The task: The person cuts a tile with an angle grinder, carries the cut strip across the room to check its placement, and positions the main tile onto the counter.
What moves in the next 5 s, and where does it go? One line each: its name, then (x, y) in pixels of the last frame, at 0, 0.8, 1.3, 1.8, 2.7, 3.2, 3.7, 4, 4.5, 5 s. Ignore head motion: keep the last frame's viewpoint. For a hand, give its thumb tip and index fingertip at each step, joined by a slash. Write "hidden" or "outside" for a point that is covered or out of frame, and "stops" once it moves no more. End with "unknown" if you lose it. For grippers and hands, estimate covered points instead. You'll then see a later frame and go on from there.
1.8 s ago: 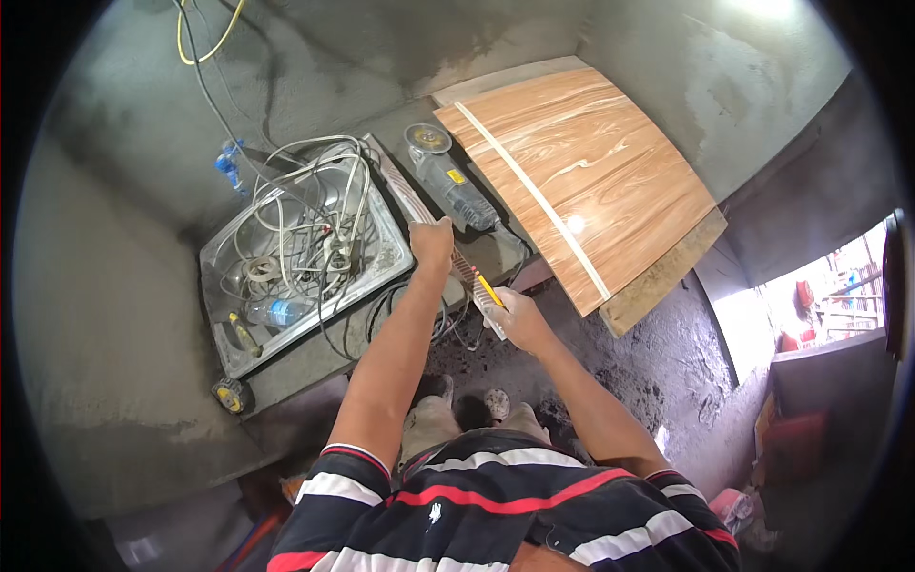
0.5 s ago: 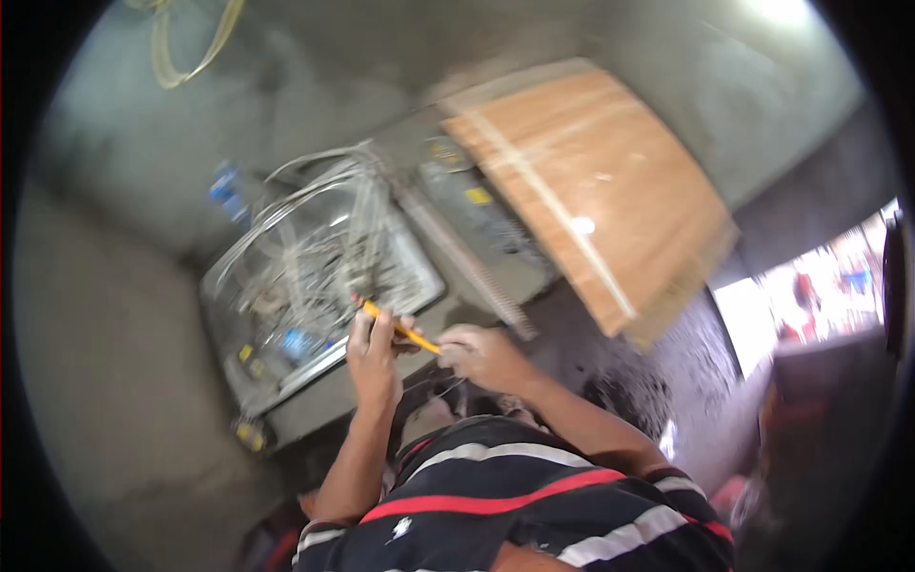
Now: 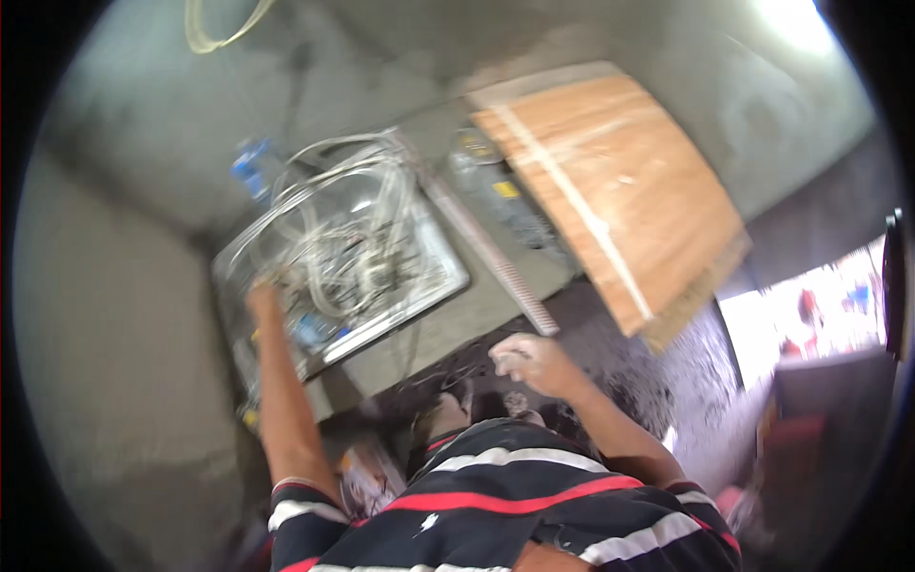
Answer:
angle grinder: (505, 196) (505, 196) (505, 196) (490, 201) (510, 203) (585, 230) (521, 247) (554, 212) (584, 211) (534, 167)
yellow pencil: (346, 308) (268, 297) stops
left hand: (268, 279)/(272, 279) (216, 300)/(202, 302) (436, 287)/(416, 277) (502, 187)/(468, 194) (510, 201)/(485, 191) (562, 245)/(524, 226) (527, 241)/(477, 231) (553, 201)/(496, 202) (550, 190)/(539, 185) (490, 152)/(511, 149)
right hand: (503, 358)/(496, 355) (654, 307)/(648, 304) (668, 235)/(658, 238) (564, 239)/(558, 222) (685, 210)/(671, 209) (545, 345)/(546, 341) (524, 314)/(513, 292) (561, 287)/(553, 222) (589, 262)/(562, 245) (529, 198)/(518, 199)

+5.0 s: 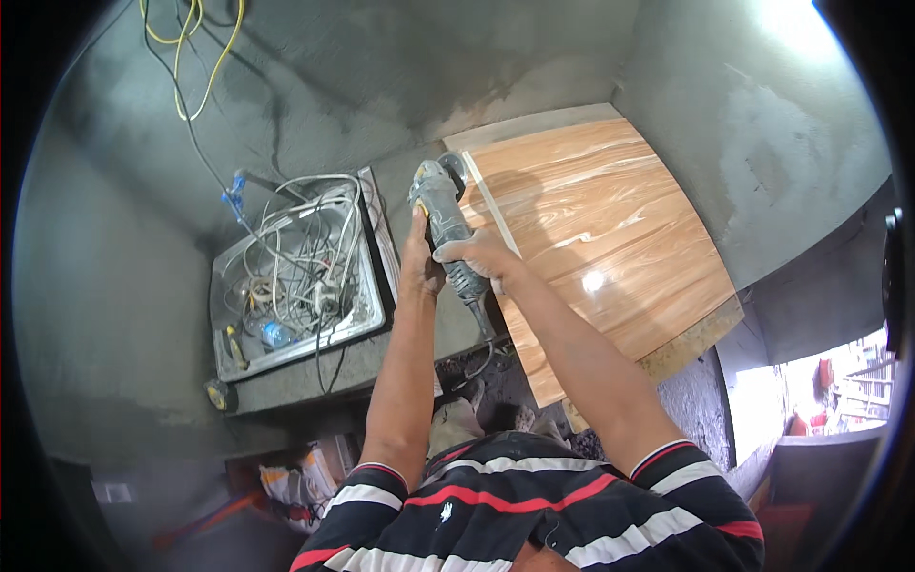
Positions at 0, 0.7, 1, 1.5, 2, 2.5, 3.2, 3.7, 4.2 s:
angle grinder: (448, 225) (424, 212) (426, 200) (452, 176) stops
left hand: (414, 206)/(444, 202) (397, 202)/(420, 197) (401, 192)/(424, 188) (461, 171)/(460, 182) stops
right hand: (441, 255)/(444, 253) (420, 242)/(434, 238) (421, 231)/(441, 221) (450, 206)/(463, 203) (450, 199)/(466, 195) stops

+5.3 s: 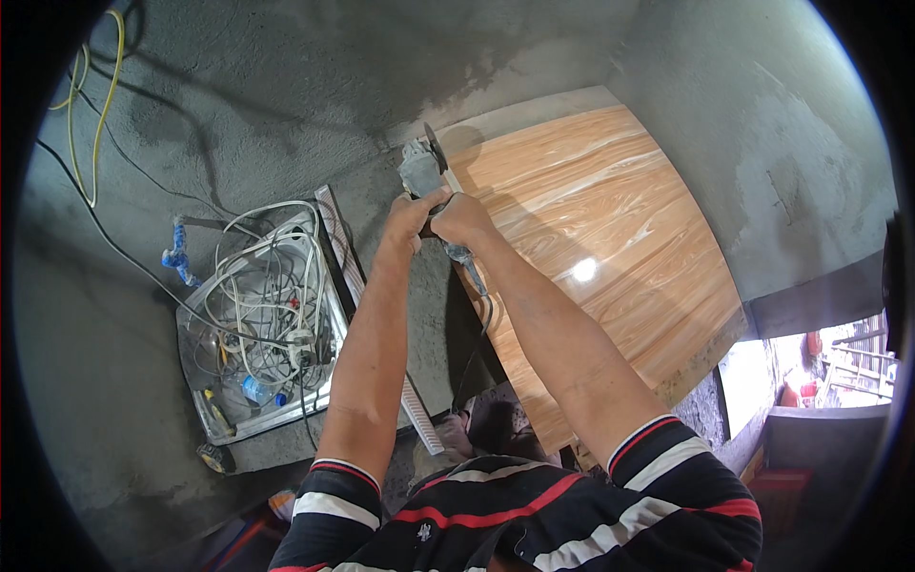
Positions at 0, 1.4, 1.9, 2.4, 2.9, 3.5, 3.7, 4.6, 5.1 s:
angle grinder: (433, 193) (437, 200) (438, 205) (439, 207) (439, 207) (442, 215) (443, 217) (446, 222) (448, 225)
left hand: (446, 190)/(437, 192) (449, 198)/(442, 199) (451, 201)/(443, 204) (453, 204)/(442, 205) (452, 204)/(447, 205) (457, 210)/(448, 213) (461, 213)/(447, 216) (462, 219)/(453, 219) (465, 222)/(454, 223)
right hand: (437, 218)/(445, 213) (444, 227)/(449, 221) (442, 234)/(450, 220) (445, 235)/(448, 222) (445, 234)/(448, 222) (451, 242)/(453, 227) (452, 244)/(454, 229) (455, 249)/(456, 232) (459, 254)/(460, 241)

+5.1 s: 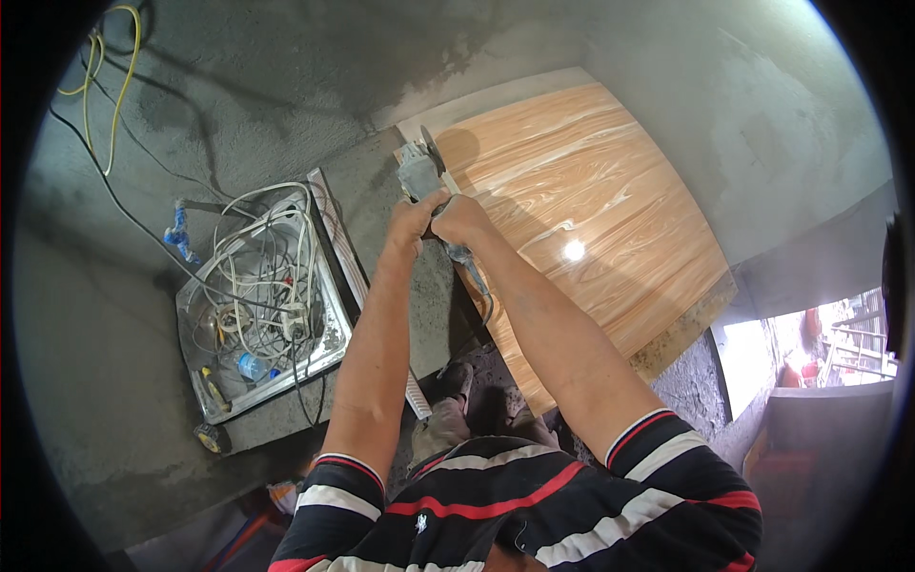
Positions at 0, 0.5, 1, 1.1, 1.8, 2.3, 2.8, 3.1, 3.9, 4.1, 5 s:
angle grinder: (430, 196) (433, 201) (435, 204) (435, 205) (436, 208) (438, 213) (440, 217) (441, 218) (446, 223) (447, 224) (451, 231)
left hand: (445, 191)/(436, 194) (448, 196)/(440, 201) (449, 199)/(442, 204) (448, 198)/(442, 204) (451, 203)/(445, 205) (453, 208)/(445, 211) (458, 213)/(446, 215) (458, 214)/(450, 213) (460, 221)/(450, 218) (461, 222)/(451, 221) (466, 229)/(457, 225)
right hand: (441, 222)/(443, 212) (443, 226)/(445, 218) (443, 230)/(449, 225) (443, 229)/(449, 225) (444, 233)/(447, 228) (445, 236)/(450, 230) (447, 240)/(453, 234) (449, 242)/(453, 234) (454, 252)/(456, 238) (456, 253)/(458, 237) (460, 256)/(461, 246)

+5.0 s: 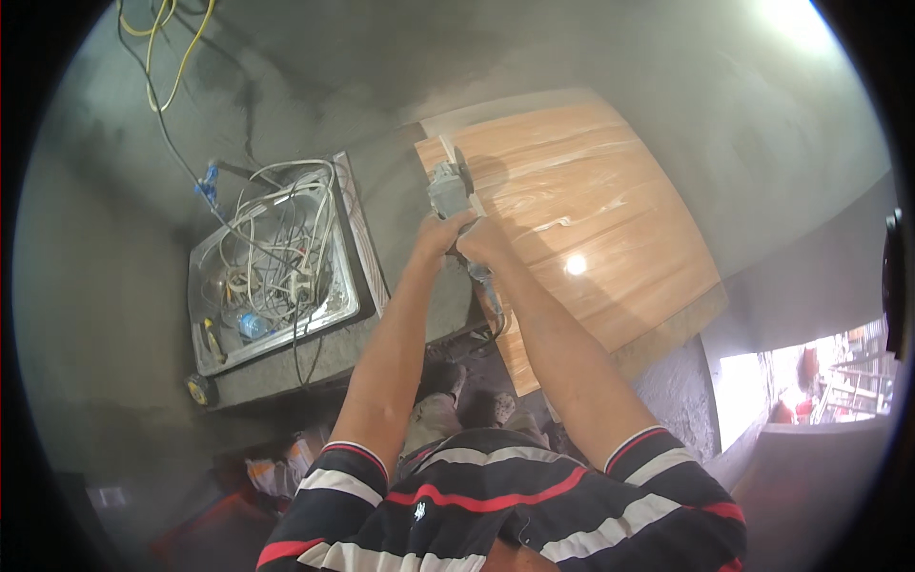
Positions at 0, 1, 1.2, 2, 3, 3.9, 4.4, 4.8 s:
angle grinder: (457, 216) (460, 222) (460, 223) (463, 228) (465, 233) (467, 239) stops
left hand: (471, 214)/(464, 213) (473, 221)/(466, 218) (475, 222)/(466, 220) (478, 227)/(467, 224) (482, 234)/(474, 232) (482, 236)/(471, 233) (483, 244)/(473, 242) (485, 245)/(475, 241)
right hand: (464, 240)/(466, 232) (465, 248)/(469, 238) (466, 248)/(470, 239) (469, 254)/(472, 242) (472, 259)/(475, 252) (474, 264)/(477, 257) (475, 272)/(479, 263) (476, 274)/(479, 265)

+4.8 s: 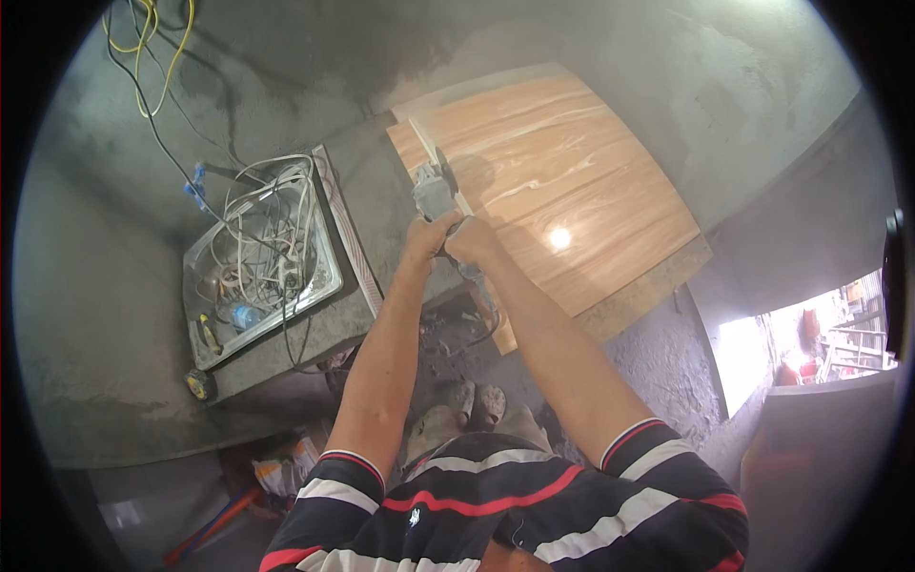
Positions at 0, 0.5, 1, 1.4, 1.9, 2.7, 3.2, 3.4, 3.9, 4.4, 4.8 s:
angle grinder: (443, 214) (445, 217) (446, 221) (446, 222) (449, 227) (451, 231) stops
left hand: (457, 212)/(448, 212) (459, 217)/(451, 216) (460, 220)/(452, 218) (462, 221)/(453, 220) (464, 227)/(456, 225) (466, 230)/(456, 229) stops
right hand: (451, 241)/(455, 234) (453, 245)/(458, 237) (455, 248)/(458, 237) (455, 249)/(458, 238) (458, 253)/(462, 244) (459, 257)/(462, 250) (464, 263)/(469, 251) (465, 263)/(469, 254) (467, 262)/(471, 255) (462, 261)/(466, 250) (461, 261)/(465, 251)

